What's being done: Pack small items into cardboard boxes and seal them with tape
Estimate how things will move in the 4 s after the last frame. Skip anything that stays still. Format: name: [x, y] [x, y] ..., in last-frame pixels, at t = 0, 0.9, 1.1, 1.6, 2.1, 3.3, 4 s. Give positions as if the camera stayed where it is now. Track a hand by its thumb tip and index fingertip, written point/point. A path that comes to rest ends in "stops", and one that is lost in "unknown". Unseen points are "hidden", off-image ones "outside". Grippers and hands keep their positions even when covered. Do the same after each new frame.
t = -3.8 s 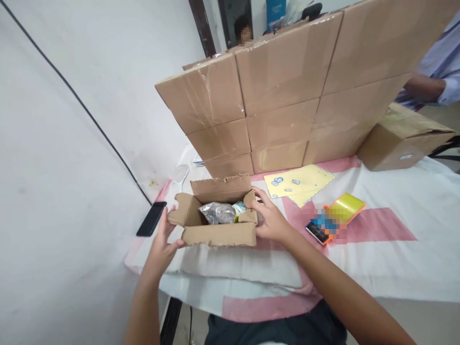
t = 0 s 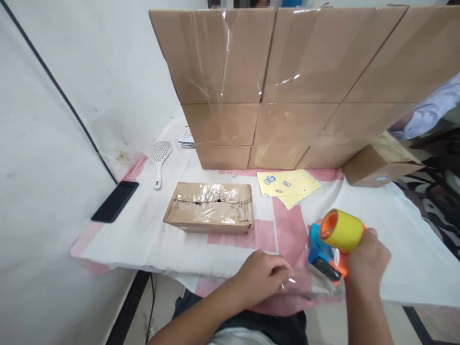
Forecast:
strip of clear tape: [305, 283] [237, 244] [229, 243] [225, 249] [212, 215] hidden hidden
left hand: [289, 273]/[297, 284] [241, 246]/[243, 231] [234, 248]/[234, 228] [229, 249]/[226, 226] [191, 251]/[199, 238] [191, 232]/[195, 236] [194, 231]/[198, 235]

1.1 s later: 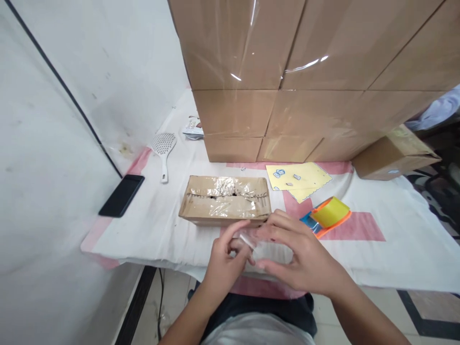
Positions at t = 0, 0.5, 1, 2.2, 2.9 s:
strip of clear tape: [248, 240] [244, 246] [234, 213] hidden hidden
left hand: [253, 245]/[249, 224] [248, 246]/[240, 222] [207, 248]/[213, 235] [204, 228]/[207, 232] [206, 227]/[210, 231]
right hand: [253, 261]/[251, 243] [251, 239]/[253, 249] [238, 189]/[245, 200] [317, 175]/[311, 172] [299, 179]/[291, 178]

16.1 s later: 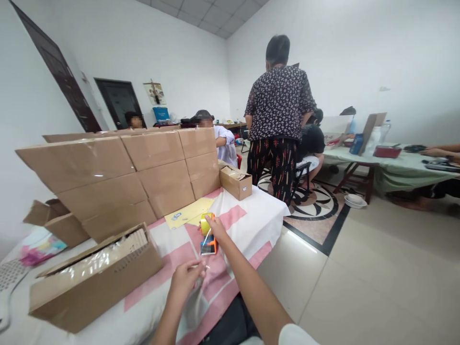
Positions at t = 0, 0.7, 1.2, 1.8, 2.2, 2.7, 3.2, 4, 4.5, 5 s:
orange and blue tape dispenser: [208, 235] [208, 231] [210, 225] [212, 220] [218, 216] stops
cardboard box with exposed corrugation: [97, 280] [97, 280] [97, 280] [97, 280] [97, 280] [97, 280] [97, 280] [104, 272] [108, 264] [97, 273]
strip of clear tape: [206, 263] [200, 273] [184, 273] [165, 265] [180, 259] [169, 270] [107, 254] hidden hidden hidden
left hand: [205, 260]/[204, 262] [201, 261]/[199, 270] [179, 265]/[180, 275] [170, 267]/[162, 256] [178, 273]/[177, 259] [174, 281]/[171, 263] [82, 283]/[88, 282] [111, 274]/[114, 259] [126, 258]/[122, 249] [125, 267]/[119, 256]

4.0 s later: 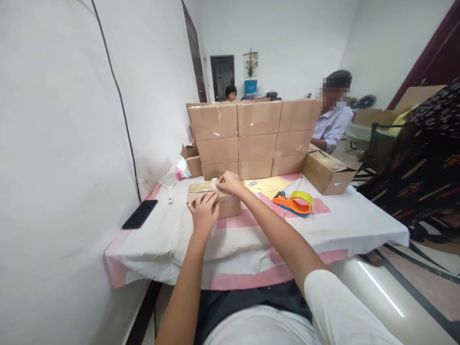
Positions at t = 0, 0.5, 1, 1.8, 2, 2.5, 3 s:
cardboard box with exposed corrugation: [214, 200] [214, 197] [211, 199] [211, 194] [211, 191] [211, 189] [216, 182]
left hand: [217, 204]/[219, 196] [225, 198]/[223, 192] [224, 204]/[222, 195] [223, 204]/[222, 193] [223, 204]/[222, 192] [224, 204]/[222, 192] [250, 206]/[253, 200]
right hand: [217, 185]/[219, 186] [238, 177]/[243, 172] [268, 183]/[265, 183] [254, 184]/[253, 184] [257, 184]/[256, 185] [260, 179]/[258, 181] [258, 185]/[253, 185]

